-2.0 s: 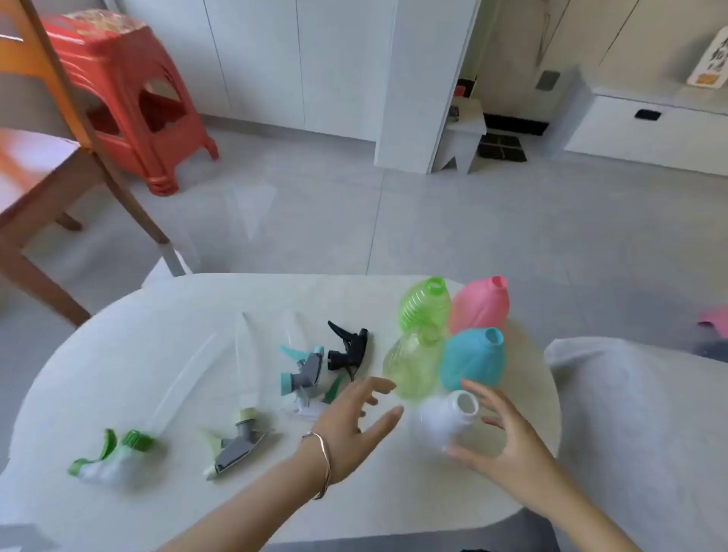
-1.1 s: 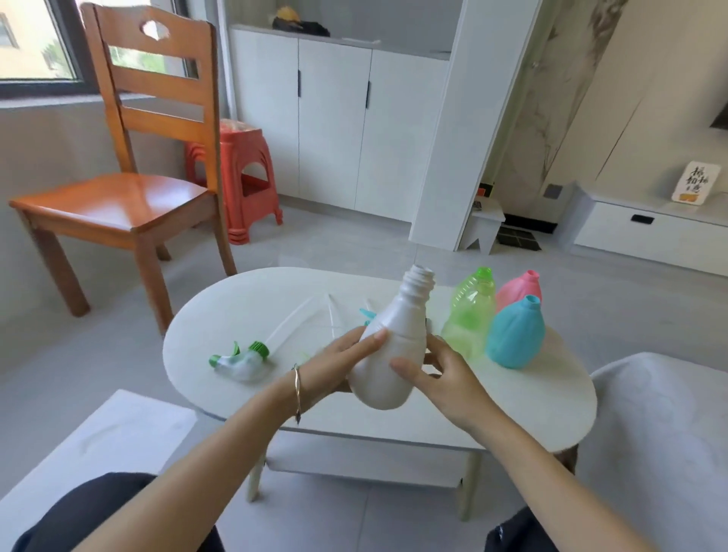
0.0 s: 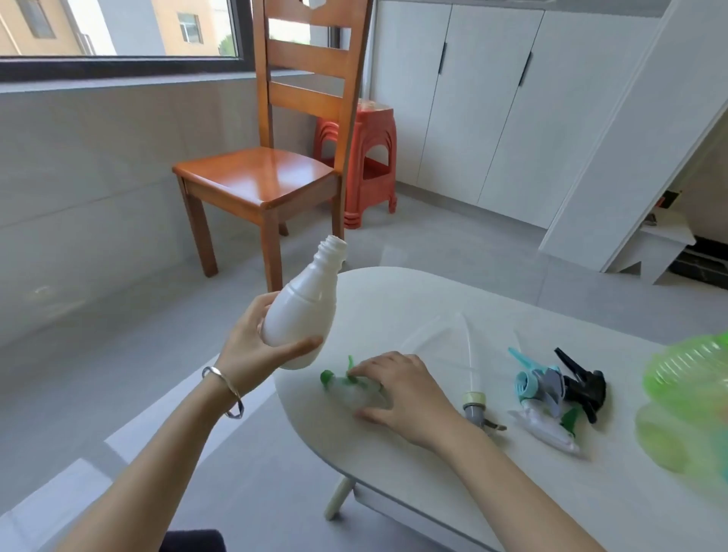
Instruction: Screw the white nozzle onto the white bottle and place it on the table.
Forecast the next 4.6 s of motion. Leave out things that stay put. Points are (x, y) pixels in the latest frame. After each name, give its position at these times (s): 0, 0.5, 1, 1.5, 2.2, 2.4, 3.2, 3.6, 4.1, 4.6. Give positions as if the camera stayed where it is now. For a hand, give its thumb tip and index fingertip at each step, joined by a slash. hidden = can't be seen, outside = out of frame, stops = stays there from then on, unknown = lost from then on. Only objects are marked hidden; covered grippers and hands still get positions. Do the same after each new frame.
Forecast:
white plastic bottle: (303, 310) (324, 320) (376, 327) (404, 340) (410, 342) (422, 329) (419, 338) (417, 339) (420, 331) (415, 345)
white spray nozzle with green collar and trigger: (355, 389) (504, 266) (603, 295) (557, 296) (535, 308) (554, 306) (540, 309) (540, 309) (541, 313) (532, 310)
left hand: (318, 343)/(295, 295) (341, 357)/(314, 302) (388, 371)/(357, 309) (404, 381)/(383, 312) (372, 305)/(388, 338) (411, 349)/(392, 303) (397, 327)/(401, 317) (373, 302)/(400, 317) (411, 360)/(389, 303) (391, 312)/(397, 325)
right hand: (352, 402)/(346, 363) (514, 273)/(500, 254) (587, 292)/(584, 275) (538, 303)/(533, 286) (501, 331)/(492, 308) (528, 326)/(504, 306) (506, 321)/(500, 313) (505, 319)/(499, 311) (508, 321)/(501, 313) (504, 322)/(490, 309)

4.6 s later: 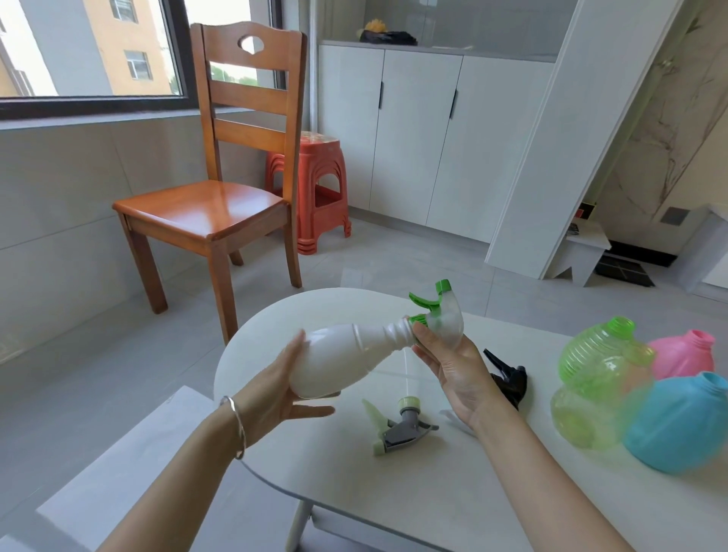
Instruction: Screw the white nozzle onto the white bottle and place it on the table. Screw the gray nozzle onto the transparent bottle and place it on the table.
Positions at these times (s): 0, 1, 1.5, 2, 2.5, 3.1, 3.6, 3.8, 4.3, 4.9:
white plastic bottle: (341, 356) (343, 351) (348, 368) (351, 362) (349, 357) (295, 293) (290, 289) stops
white spray nozzle with green collar and trigger: (444, 315) (439, 304) (433, 299) (430, 293) (419, 279) (325, 222) (298, 224) (298, 224) (288, 221) (288, 221)
left hand: (316, 327)/(330, 341) (337, 369)/(327, 329) (343, 383)/(348, 348) (357, 399)/(345, 336) (355, 383)/(343, 335) (304, 322)/(287, 280) (295, 314)/(283, 279) (296, 313)/(283, 278) (279, 307)/(255, 263) (491, 359)/(462, 314)
right hand: (417, 328)/(412, 318) (421, 312)/(411, 309) (420, 309)/(405, 308) (412, 303)/(404, 304) (408, 300)/(400, 310) (290, 297)/(308, 278) (281, 298)/(300, 276) (282, 297)/(302, 275) (315, 268)/(339, 240) (588, 364)/(619, 318)

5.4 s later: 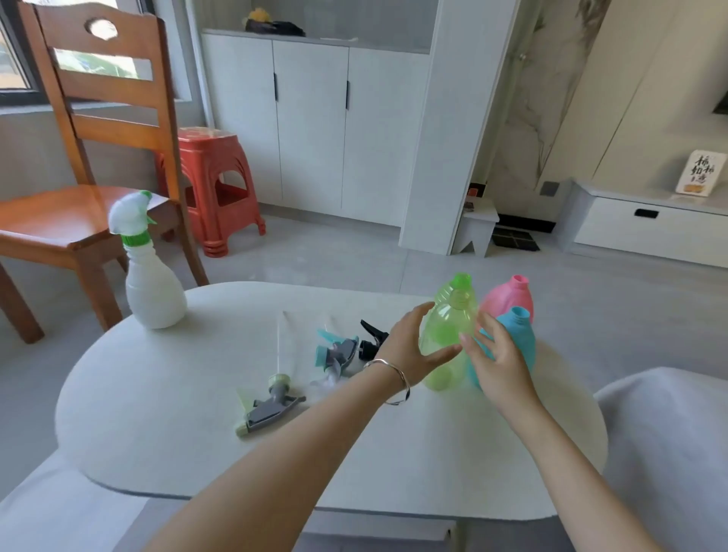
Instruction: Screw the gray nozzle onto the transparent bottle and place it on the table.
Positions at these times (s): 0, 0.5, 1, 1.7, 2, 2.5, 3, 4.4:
transparent pale green bottle: (446, 347) (433, 327) (263, 316) (184, 359) (158, 347) (182, 344) (182, 332) (243, 379)
gray spray nozzle with pale green trigger: (270, 409) (270, 409) (270, 409) (266, 408) (236, 344) (325, 298) (365, 277) (313, 303)
left hand: (461, 347)/(433, 303) (446, 324)/(425, 293) (268, 297)/(258, 274) (170, 344)/(167, 318) (147, 338)/(143, 311) (189, 352)/(166, 311) (194, 350)/(160, 311) (240, 397)/(249, 342)
right hand: (458, 335)/(470, 310) (455, 321)/(455, 296) (307, 356)/(306, 321) (252, 418)/(253, 394) (232, 358)/(236, 350) (303, 295)/(296, 294) (348, 274)/(341, 274) (286, 324)/(282, 319)

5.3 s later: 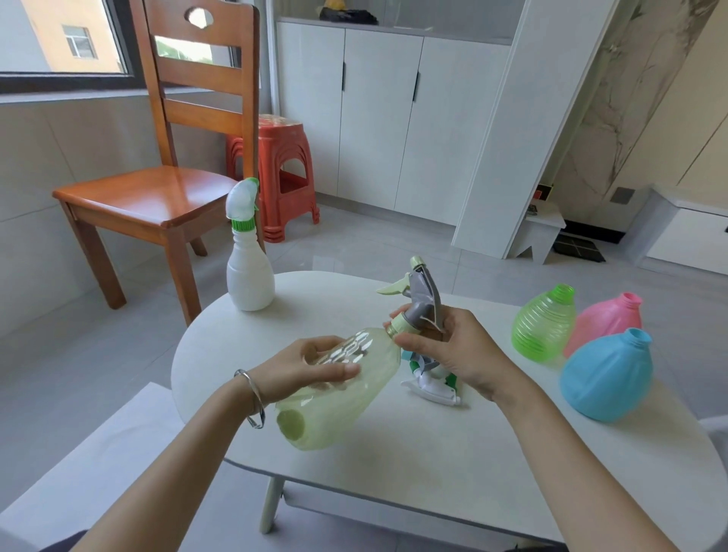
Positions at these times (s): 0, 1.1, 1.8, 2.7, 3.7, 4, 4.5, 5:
transparent pale green bottle: (338, 385) (354, 339) (353, 321) (362, 321) (348, 328) (328, 302) (306, 271) (296, 279)
gray spray nozzle with pale green trigger: (421, 298) (451, 281) (448, 293) (463, 287) (431, 272) (393, 228) (327, 199) (300, 211)
left hand: (360, 370)/(366, 356) (326, 317)/(351, 351) (326, 309)/(329, 302) (341, 345)/(328, 290) (343, 352)/(333, 308) (326, 319)/(315, 291) (250, 279)/(235, 263) (258, 301)/(227, 270)
right hand: (398, 339)/(394, 321) (419, 305)/(409, 292) (422, 301)/(413, 292) (427, 294)/(425, 297) (407, 282)/(398, 277) (358, 290)/(359, 274) (292, 271)/(316, 246) (283, 282)/(304, 253)

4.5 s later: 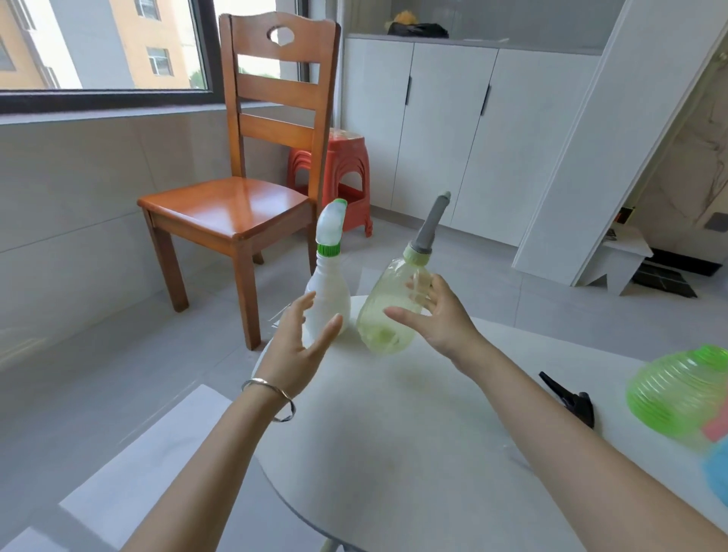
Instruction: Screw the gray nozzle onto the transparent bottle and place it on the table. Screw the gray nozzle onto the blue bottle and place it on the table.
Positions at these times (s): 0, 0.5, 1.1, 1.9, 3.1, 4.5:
transparent pale green bottle: (395, 305) (377, 309) stops
gray spray nozzle with pale green trigger: (429, 228) (390, 238) stops
blue plastic bottle: (718, 470) (718, 470) (718, 470) (718, 470) (585, 377) (436, 346)
left hand: (342, 314)/(319, 290) (342, 334)/(307, 296) (343, 318)/(316, 287) (663, 426)/(618, 367) (626, 414)/(550, 351) (451, 353)/(420, 320)
right hand: (384, 307)/(406, 277) (366, 314)/(387, 281) (384, 306)/(411, 269) outside (637, 395)/(630, 352) (660, 357)/(635, 372)

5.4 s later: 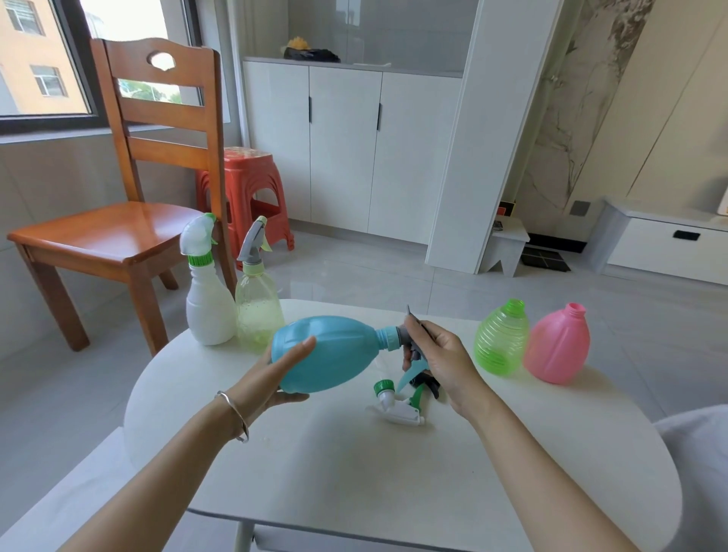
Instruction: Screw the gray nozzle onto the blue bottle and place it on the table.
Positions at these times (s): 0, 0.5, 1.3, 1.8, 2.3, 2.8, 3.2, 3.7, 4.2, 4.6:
blue plastic bottle: (325, 353) (326, 359) (335, 362) (339, 349) (334, 352) (327, 345) (294, 393) (286, 370) (256, 346) (152, 327)
gray spray nozzle with blue trigger: (408, 340) (412, 343) (415, 342) (419, 342) (416, 340) (409, 340) (384, 333) (333, 292) (296, 270) (181, 245)
left hand: (313, 347)/(316, 332) (312, 346)/(318, 332) (305, 335)/(327, 335) (319, 370)/(318, 315) (309, 352)/(328, 342) (319, 371)/(302, 311) (266, 376)/(308, 375) (295, 402)/(299, 341) (280, 391)/(260, 318) (201, 368)/(159, 307)
right hand: (403, 319)/(399, 340) (384, 347)/(388, 336) (389, 344)/(392, 339) (392, 342)/(395, 337) (388, 344)/(392, 338) (385, 338)/(382, 335) (354, 347)/(357, 332) (316, 306)/(306, 305) (279, 290)/(272, 285) (176, 327)/(195, 297)

